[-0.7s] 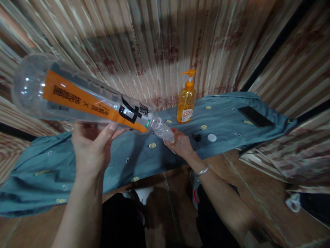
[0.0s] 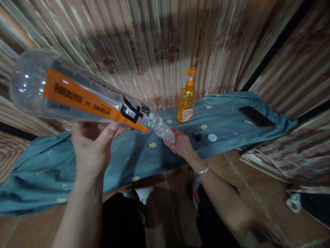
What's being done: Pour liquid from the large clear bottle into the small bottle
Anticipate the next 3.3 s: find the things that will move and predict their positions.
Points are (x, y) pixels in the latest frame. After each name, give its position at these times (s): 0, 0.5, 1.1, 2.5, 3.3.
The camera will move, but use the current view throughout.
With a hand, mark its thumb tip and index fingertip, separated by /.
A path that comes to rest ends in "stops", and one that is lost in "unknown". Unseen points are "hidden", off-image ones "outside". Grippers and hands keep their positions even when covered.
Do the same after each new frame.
large clear bottle with orange label: (82, 94) (83, 93) (84, 105) hidden (110, 142)
left hand: (124, 123)/(101, 114) (124, 123)/(101, 114) (120, 125)/(100, 125) unknown

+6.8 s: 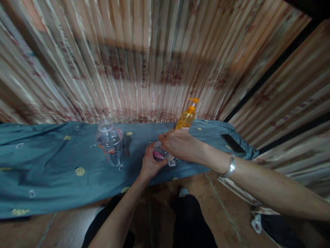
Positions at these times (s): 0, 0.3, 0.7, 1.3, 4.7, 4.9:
white tissue: (172, 162) (172, 162) (172, 162) (172, 162) (168, 148) (168, 140)
right hand: (165, 143)/(165, 145) (166, 143)/(165, 145) (166, 143)/(165, 142) (163, 145)/(162, 142) (169, 149)/(165, 141) (165, 153)/(166, 138)

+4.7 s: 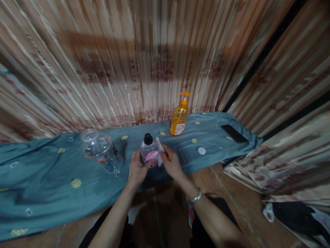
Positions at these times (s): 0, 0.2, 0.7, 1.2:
white tissue: (159, 150) (156, 143) (164, 142) (163, 157)
right hand: (160, 152)/(156, 143) (154, 157)/(153, 141) (161, 155)/(161, 139) (160, 169)/(162, 150)

